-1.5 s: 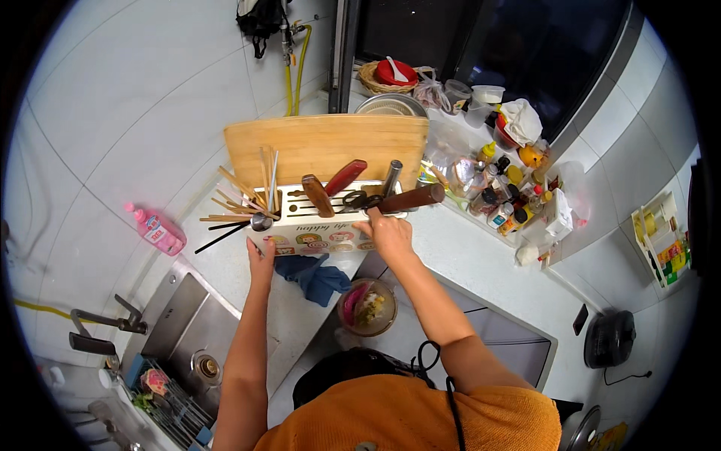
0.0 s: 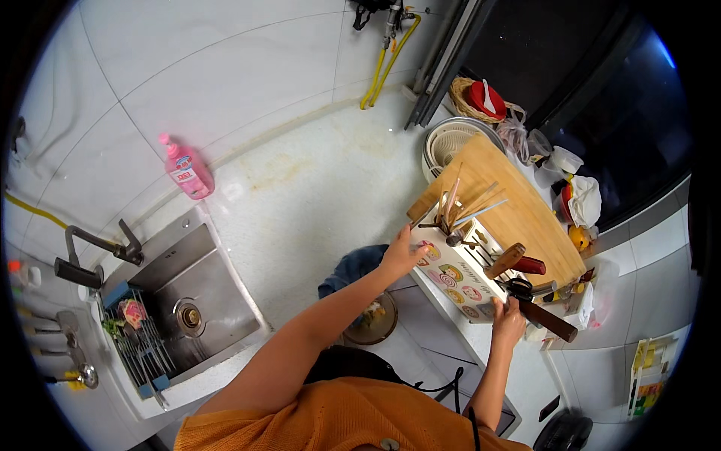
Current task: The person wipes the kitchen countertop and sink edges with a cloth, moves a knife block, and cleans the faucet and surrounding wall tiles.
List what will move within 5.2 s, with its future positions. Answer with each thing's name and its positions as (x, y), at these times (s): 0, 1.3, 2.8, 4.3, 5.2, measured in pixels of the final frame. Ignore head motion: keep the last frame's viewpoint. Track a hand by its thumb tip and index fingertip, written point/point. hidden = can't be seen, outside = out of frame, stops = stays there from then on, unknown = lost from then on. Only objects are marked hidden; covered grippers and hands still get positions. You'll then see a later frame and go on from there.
blue cleaning cloth: (351, 271) (354, 269) (344, 120) (244, 164) (317, 276)
left hand: (427, 249)/(409, 225) (242, 270)/(242, 266) (266, 243)/(262, 242) (261, 233)/(261, 237) (252, 323)/(259, 323)
right hand: (494, 301)/(510, 299) (327, 290)/(341, 261) (345, 127)/(345, 113) (251, 170)/(235, 163) (333, 271)/(318, 272)

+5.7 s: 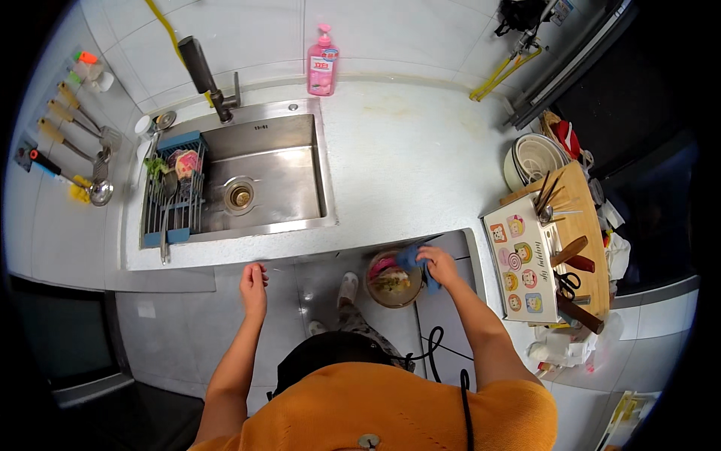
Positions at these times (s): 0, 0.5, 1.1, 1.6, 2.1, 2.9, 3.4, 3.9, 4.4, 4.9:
blue cleaning cloth: (418, 264) (394, 216) (387, 123) (383, 125) (379, 134) (380, 124) (383, 123) (384, 125) (380, 119) (400, 122)
left hand: (255, 265)/(263, 269) (250, 227)/(251, 230) (248, 246)/(248, 250) (274, 209)/(273, 211) (336, 130)/(332, 134) (332, 127)/(330, 131) (333, 126)/(331, 130) (333, 126)/(330, 130) (332, 125)/(329, 131) (324, 127)/(321, 132)
right hand: (431, 263)/(420, 258) (413, 225)/(402, 205) (381, 130)/(381, 114) (375, 133)/(375, 115) (376, 139)/(372, 123) (379, 129)/(374, 114) (381, 128)/(376, 115) (381, 128)/(377, 115) (375, 122)/(372, 111) (399, 129)/(396, 113)

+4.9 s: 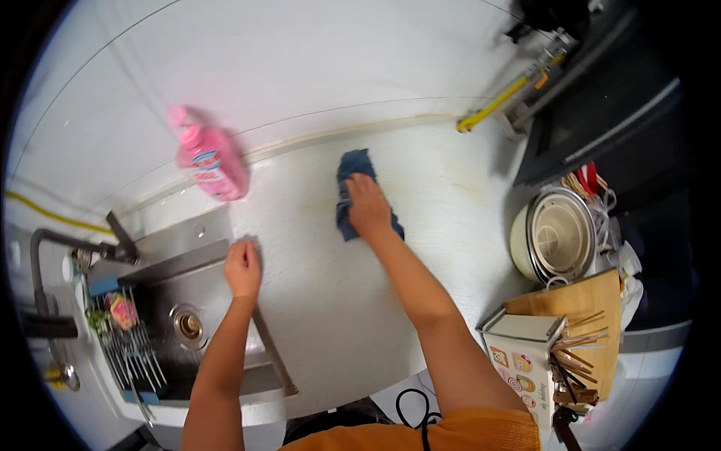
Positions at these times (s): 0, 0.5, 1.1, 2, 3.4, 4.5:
blue cleaning cloth: (360, 195) (491, 195) (353, 174) (347, 167) (253, 246) (178, 247)
left hand: (250, 244)/(250, 250) (249, 248)/(247, 257) (252, 247)/(248, 255) (258, 244)/(256, 252) (189, 375)/(192, 377) (194, 374)/(196, 380)
right hand: (360, 206)/(353, 183) (480, 191)/(491, 182) (345, 186)/(336, 170) (332, 173)/(332, 148) (253, 260)/(227, 244) (178, 258)/(159, 255)

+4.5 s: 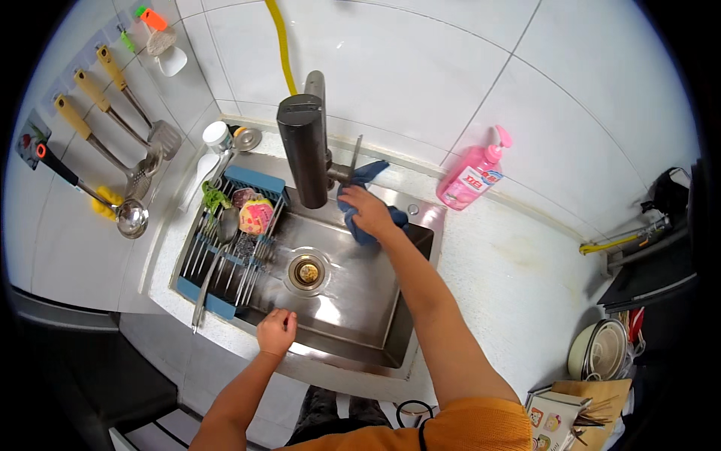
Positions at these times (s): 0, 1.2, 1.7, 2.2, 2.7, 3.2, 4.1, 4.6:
blue cleaning cloth: (367, 205) (400, 374) (306, 362) (225, 331) (316, 357) (261, 173) (278, 180) (258, 176)
left hand: (293, 314)/(289, 320) (296, 306)/(291, 309) (277, 301)/(278, 301) (208, 291)/(206, 287) (205, 277)/(201, 274) (199, 259)/(196, 260) stops
right hand: (359, 213)/(343, 198) (400, 380)/(389, 362) (311, 360)/(312, 332) (238, 328)/(239, 301) (332, 355)/(320, 333) (292, 180)/(285, 154) (296, 190)/(292, 166) (219, 195)/(211, 184)

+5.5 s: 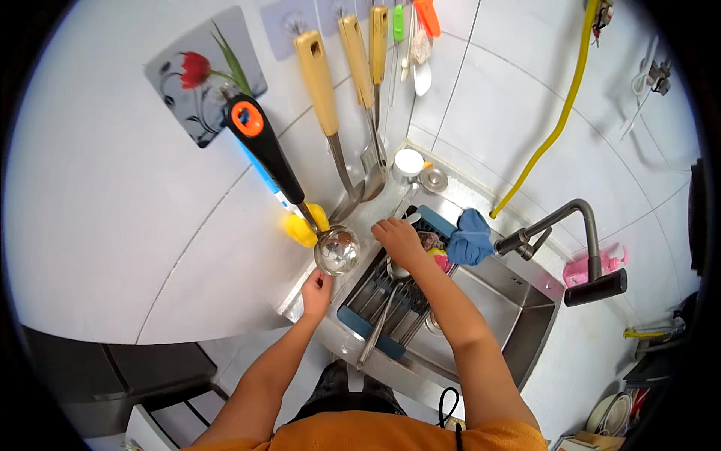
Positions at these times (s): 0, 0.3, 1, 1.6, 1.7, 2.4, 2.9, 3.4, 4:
blue cleaning cloth: (470, 238) (470, 238) (470, 238) (470, 238) hidden hidden hidden (466, 238) (443, 216)
white plastic rice paddle: (408, 220) (401, 224) (327, 141) (423, 72) (422, 78) (411, 61) (397, 75) stops
left hand: (329, 274)/(329, 277) (319, 284)/(316, 290) (301, 297)/(299, 303) (307, 300)/(306, 303) (312, 298)/(310, 301) (306, 292)/(304, 295) (299, 302)/(299, 307) (312, 305)/(310, 309) (320, 314)/(318, 318)
right hand: (380, 238)/(377, 234) (402, 230)/(404, 221) (334, 157)/(335, 116) (427, 74)/(429, 67) (429, 56)/(429, 51) (417, 31)/(418, 26) (427, 42)/(428, 34) (474, 235)/(481, 221) (451, 217)/(458, 201)

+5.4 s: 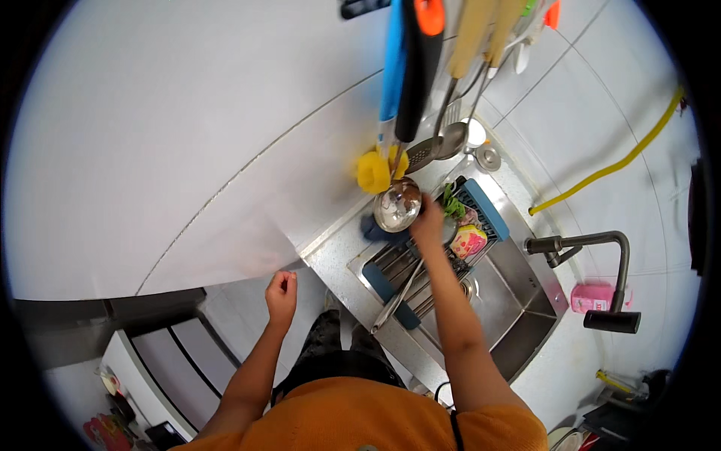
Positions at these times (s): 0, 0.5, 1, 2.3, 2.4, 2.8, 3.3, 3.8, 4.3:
blue cleaning cloth: (385, 227) (357, 240) (330, 253) (497, 190) (498, 190) (507, 213) (505, 179) (505, 202) (516, 211)
round metal sink stopper: (488, 158) (488, 158) (488, 158) (488, 158) (488, 158) (488, 158) (483, 161) (488, 189) (489, 208)
left hand: (292, 274)/(292, 281) (289, 287)/(288, 293) (288, 289)/(290, 295) (392, 237)/(388, 237) stops
right hand: (409, 208)/(414, 193) (422, 165)/(426, 157) (336, 251)/(322, 235) (482, 182)/(496, 166) (483, 180)/(496, 163) (501, 207)/(506, 191) (496, 167)/(495, 157) (503, 191)/(503, 190) (518, 206)/(525, 195)

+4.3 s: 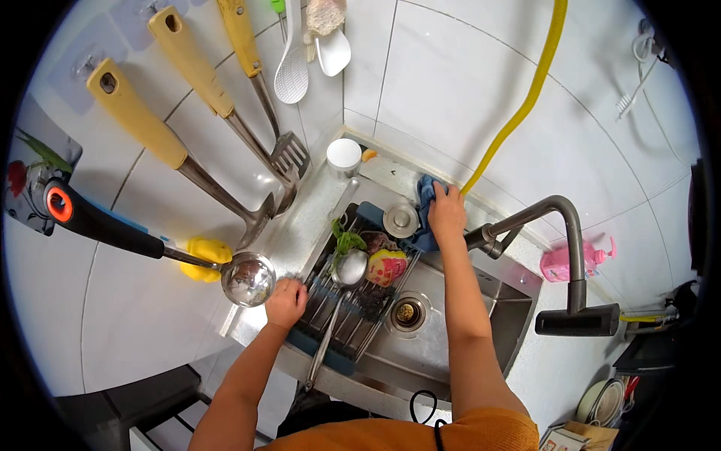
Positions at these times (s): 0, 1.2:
round metal sink stopper: (401, 220) (352, 148)
right hand: (434, 204)/(438, 188) (364, 161)/(367, 155)

